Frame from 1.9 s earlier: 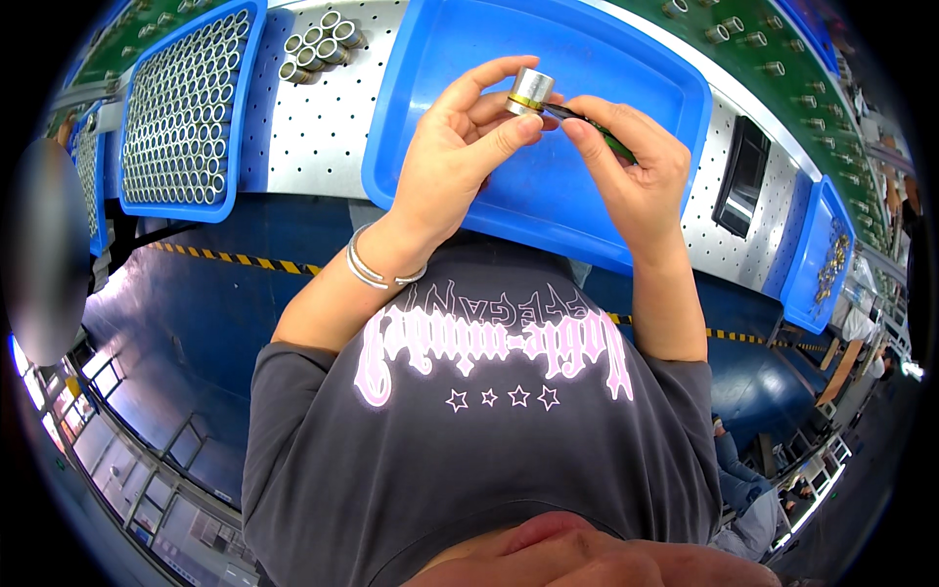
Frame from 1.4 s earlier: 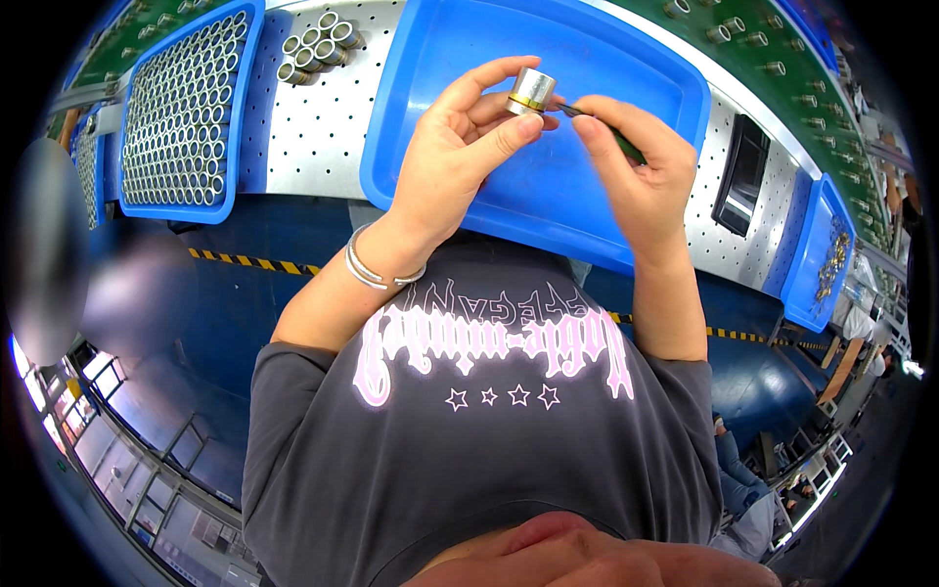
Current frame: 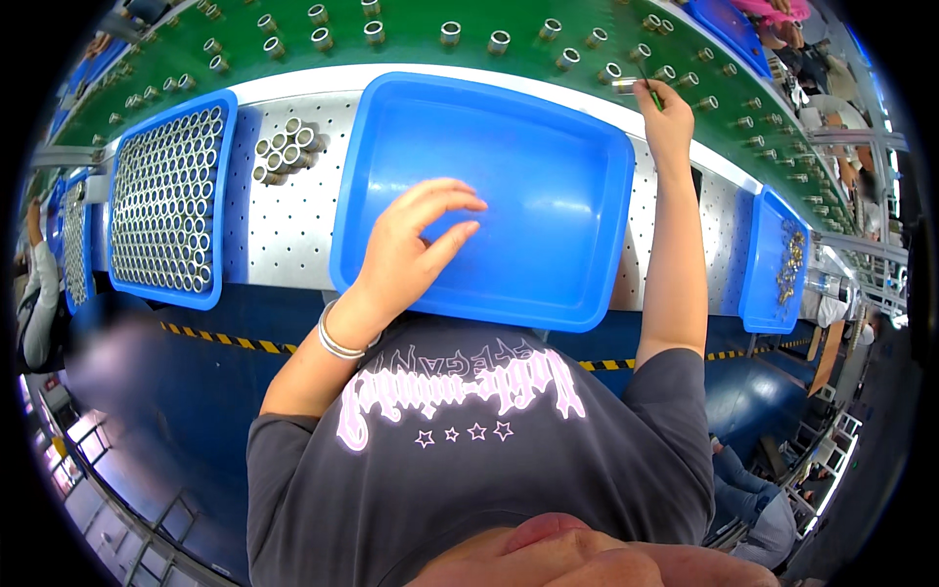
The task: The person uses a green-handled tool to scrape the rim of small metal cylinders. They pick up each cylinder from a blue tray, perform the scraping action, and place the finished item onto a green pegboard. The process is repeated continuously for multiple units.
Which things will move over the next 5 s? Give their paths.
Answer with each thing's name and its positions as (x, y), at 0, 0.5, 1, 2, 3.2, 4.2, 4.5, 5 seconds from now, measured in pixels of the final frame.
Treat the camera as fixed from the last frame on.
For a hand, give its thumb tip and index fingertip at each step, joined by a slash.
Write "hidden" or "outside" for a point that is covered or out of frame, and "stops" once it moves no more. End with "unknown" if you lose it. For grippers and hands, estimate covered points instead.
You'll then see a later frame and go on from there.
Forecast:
green-handled snips: (651, 91) (540, 194) (545, 207) (534, 215) (603, 141) (708, 225) (663, 154) (508, 193)
metal cylinder with yellow band: (624, 85) (475, 202) (460, 195) (491, 239) (492, 238) (461, 202) (463, 201) (443, 188)
left hand: (472, 227)/(477, 208) (475, 226)/(474, 173) (457, 215)/(461, 170) (482, 248)/(483, 179) (488, 257)/(491, 197) (456, 220)/(458, 175) (457, 221)/(462, 175) (436, 202)/(442, 164)
right hand: (634, 88)/(637, 85) (501, 202)/(499, 183) (503, 212)/(507, 209) (506, 222)/(499, 201) (554, 139)/(542, 131) (645, 208)/(615, 166) (700, 152)/(633, 70) (483, 204)/(488, 164)

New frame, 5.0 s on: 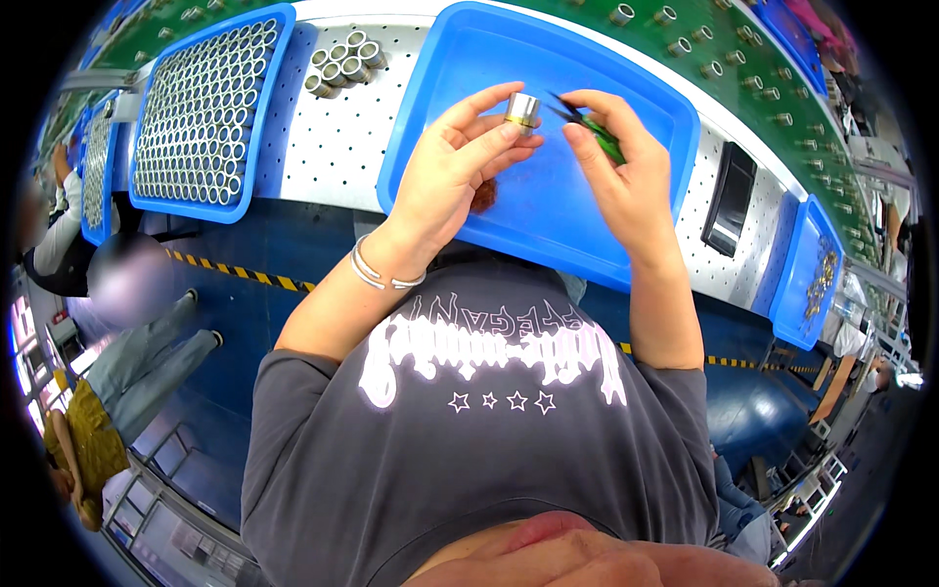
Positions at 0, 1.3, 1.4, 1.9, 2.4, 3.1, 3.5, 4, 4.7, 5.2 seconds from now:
green-handled snips: (590, 128) (599, 150) (602, 148) (589, 154) (590, 160) (590, 153) (593, 154) (612, 148) (637, 155) (588, 159)
metal cylinder with yellow band: (521, 113) (543, 140) (543, 142) (523, 119) (530, 123) (526, 118) (530, 122) (534, 127) (539, 142) (533, 122)
left hand: (515, 122)/(519, 91) (540, 155)/(549, 119) (543, 158)/(552, 121) (522, 134)/(516, 93) (529, 143)/(520, 94) (522, 126)/(523, 89) (524, 135)/(528, 97) (535, 144)/(537, 102) (535, 151)/(554, 120) (537, 141)/(537, 93)
right hand: (564, 133)/(573, 96) (556, 151)/(555, 135) (559, 149)/(561, 130) (561, 154)/(569, 135) (565, 152)/(568, 142) (559, 154)/(568, 136) (567, 157)/(568, 137) (576, 135)/(577, 124) (601, 140)/(611, 124) (568, 156)/(568, 137)

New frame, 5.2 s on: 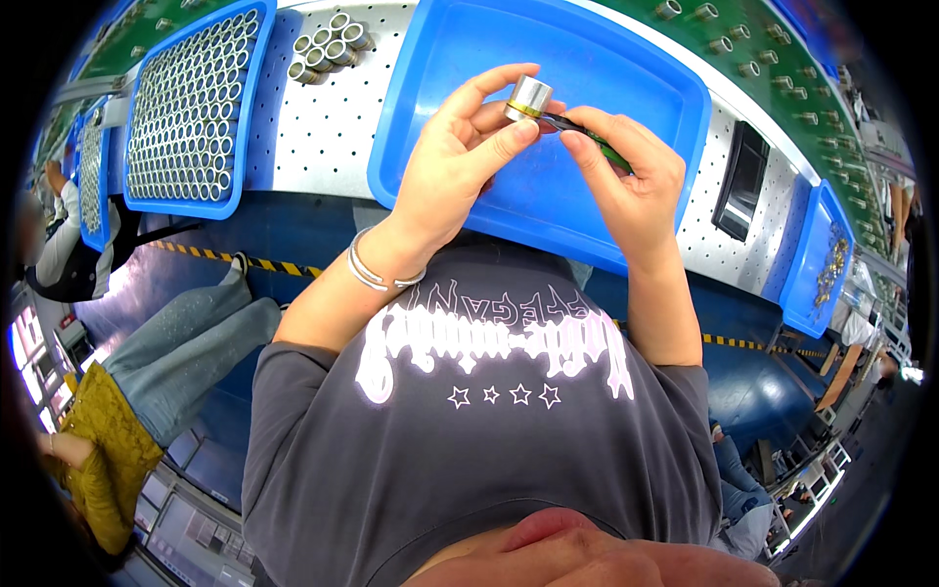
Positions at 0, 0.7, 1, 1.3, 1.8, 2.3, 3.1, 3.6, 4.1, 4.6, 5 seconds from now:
green-handled snips: (590, 139) (599, 144) (622, 144) (665, 17) (698, 4) (765, 78) (618, 142) (622, 146) (648, 168) (641, 158) (652, 151)
metal cylinder with yellow band: (528, 100) (532, 105) (550, 129) (621, 13) (676, 18) hidden hidden hidden hidden hidden hidden
metal cylinder with yellow band: hidden hidden hidden hidden hidden (752, 66) (573, 140) (568, 131) (573, 154) (552, 123) (554, 117)
left hand: (532, 121)/(532, 69) (538, 133)/(538, 75) (552, 157)/(552, 97) (533, 157)/(544, 120) (496, 145)/(514, 124) (539, 146)/(552, 122) (574, 164)/(580, 119) (558, 150)/(569, 118) (567, 180)/(572, 115) (547, 141)/(553, 95) (546, 127)/(553, 91)
right hand: (567, 136)/(567, 115) (573, 138)/(574, 123) (573, 138)/(577, 122) (638, 14)/(630, 16) outside (759, 69)/(764, 67) (590, 144)/(585, 137) (590, 141)/(586, 129) (611, 163)/(609, 143) (592, 156)/(592, 153) (609, 141)/(607, 138)

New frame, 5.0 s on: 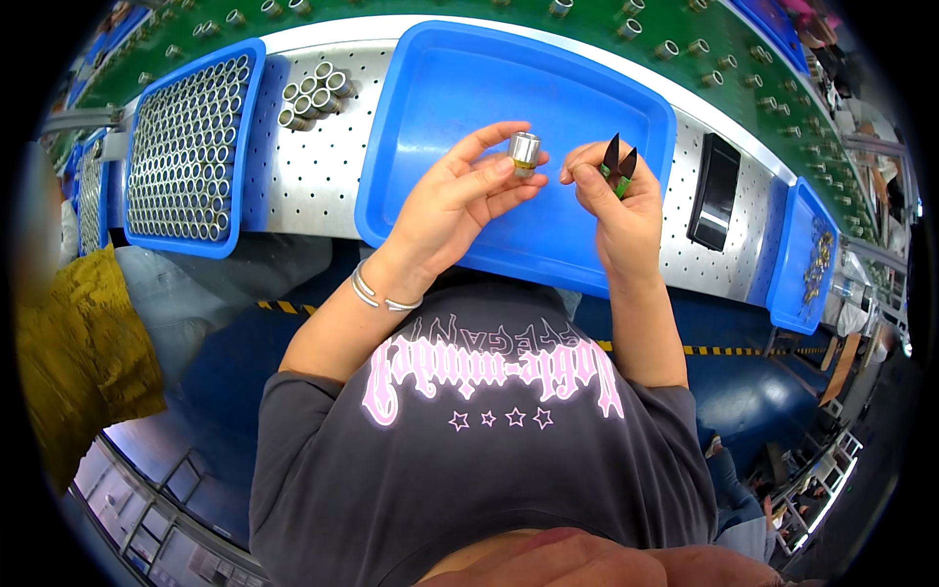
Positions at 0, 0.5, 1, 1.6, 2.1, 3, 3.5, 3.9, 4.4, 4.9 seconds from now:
green-handled snips: (616, 175) (626, 180) (627, 165) (621, 127) (703, 144) (716, 163) (584, 166) (594, 172) (608, 168) (608, 166)
metal cylinder with yellow band: (524, 153) (532, 158) (534, 163) (548, 177) (524, 151) (535, 165) (521, 135) (540, 140) (554, 136) (553, 136)
left hand: (515, 163)/(522, 127) (530, 172)/(520, 116) (528, 180)/(532, 138) (543, 201)/(544, 142) (516, 167)/(523, 126) (530, 187)/(534, 136) (520, 151)/(515, 112) (543, 160)/(536, 115) (552, 148)/(548, 111) (548, 141)/(550, 112)
right hand: (574, 170)/(573, 168) (589, 179)/(587, 163) (590, 166)/(593, 163) (583, 121)/(576, 125) (690, 127)/(669, 128) (677, 143)/(653, 141) (564, 171)/(568, 152) (571, 170)/(574, 159) (588, 168)/(590, 156) (582, 160)/(592, 145)

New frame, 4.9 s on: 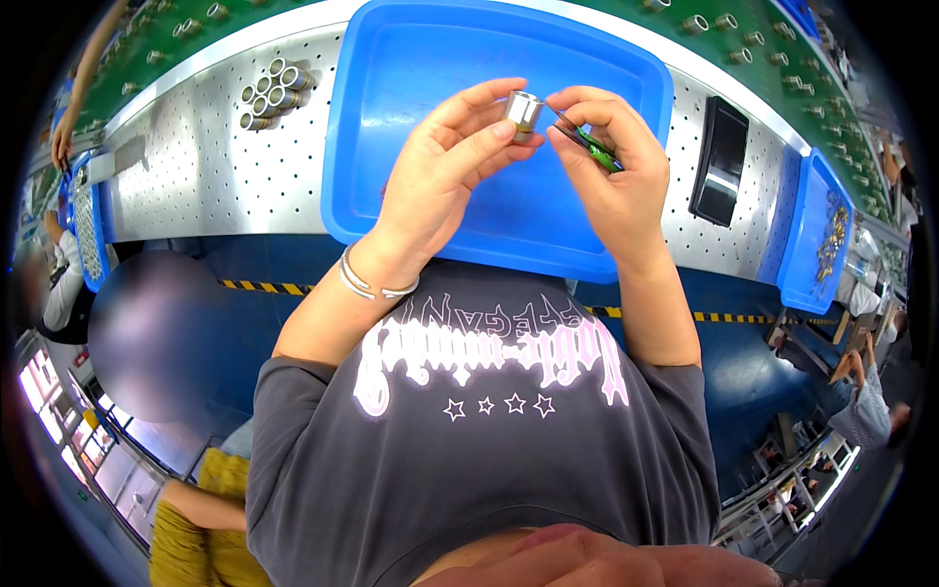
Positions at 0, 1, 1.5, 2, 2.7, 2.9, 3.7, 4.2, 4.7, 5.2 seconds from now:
green-handled snips: (588, 144) (586, 146) (544, 137) (548, 142) (571, 135) (631, 32) (769, 74) (710, 70) (555, 153) (591, 136)
metal cylinder with yellow band: (521, 113) (492, 126) (471, 102) (480, 109) (509, 134) (579, 22) hidden hidden hidden hidden
metal cylinder with yellow band: hidden hidden hidden hidden hidden hidden (753, 72) (660, 57) (501, 142) (486, 121)
left hand: (511, 120)/(519, 84) (490, 145)/(504, 93) (478, 125)/(473, 73) (490, 138)/(481, 77) (510, 163)/(512, 97) (494, 154)/(494, 92) (455, 131)/(467, 131) (502, 138)/(511, 117) (510, 166)/(510, 105) (471, 131)/(485, 93)
right hand: (558, 138)/(567, 121) (537, 132)/(550, 114) (515, 143)/(522, 116) (519, 137)/(521, 124) (541, 131)/(534, 120) (601, 25)/(593, 18) (758, 62)/(764, 67) (683, 62)/(676, 61) (522, 157)/(515, 125) (534, 136)/(535, 136)

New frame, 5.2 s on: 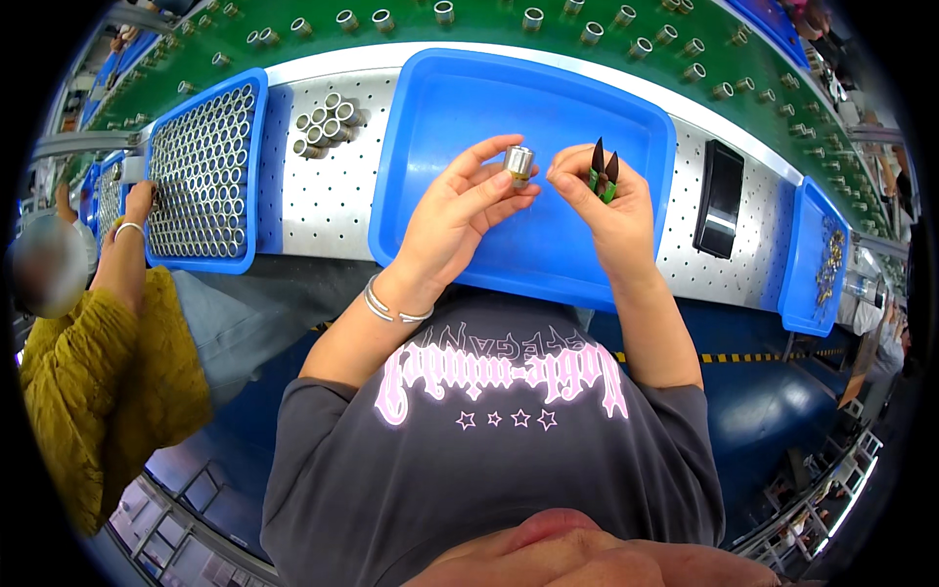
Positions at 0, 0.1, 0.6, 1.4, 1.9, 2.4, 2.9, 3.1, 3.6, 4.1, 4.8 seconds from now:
green-handled snips: (603, 176) (599, 173) (613, 179) (607, 178) (605, 165) (635, 109) (682, 152) (683, 144) (565, 171) (569, 178) (563, 174)
metal cylinder with yellow band: (518, 164) (511, 164) (511, 156) (527, 170) (529, 167) (540, 180) (523, 162) (528, 171) (505, 148) (512, 153) (513, 150)
left hand: (507, 172)/(516, 141) (507, 173)/(515, 141) (503, 169)/(508, 133) (523, 186)/(528, 146) (526, 188)/(528, 141) (530, 200)/(532, 143) (518, 179)/(519, 136) (521, 187)/(526, 144) (504, 164)/(501, 124) (513, 174)/(506, 128) (510, 164)/(511, 126)
right hand: (558, 176)/(558, 177) (555, 174)/(556, 174) (568, 176)/(570, 178) (570, 180)/(578, 176) (560, 162)/(562, 168) (606, 99)/(596, 107) (645, 140)/(630, 144) (638, 126)/(618, 105) (545, 177)/(547, 157) (548, 177)/(548, 165) (538, 183)/(542, 162)

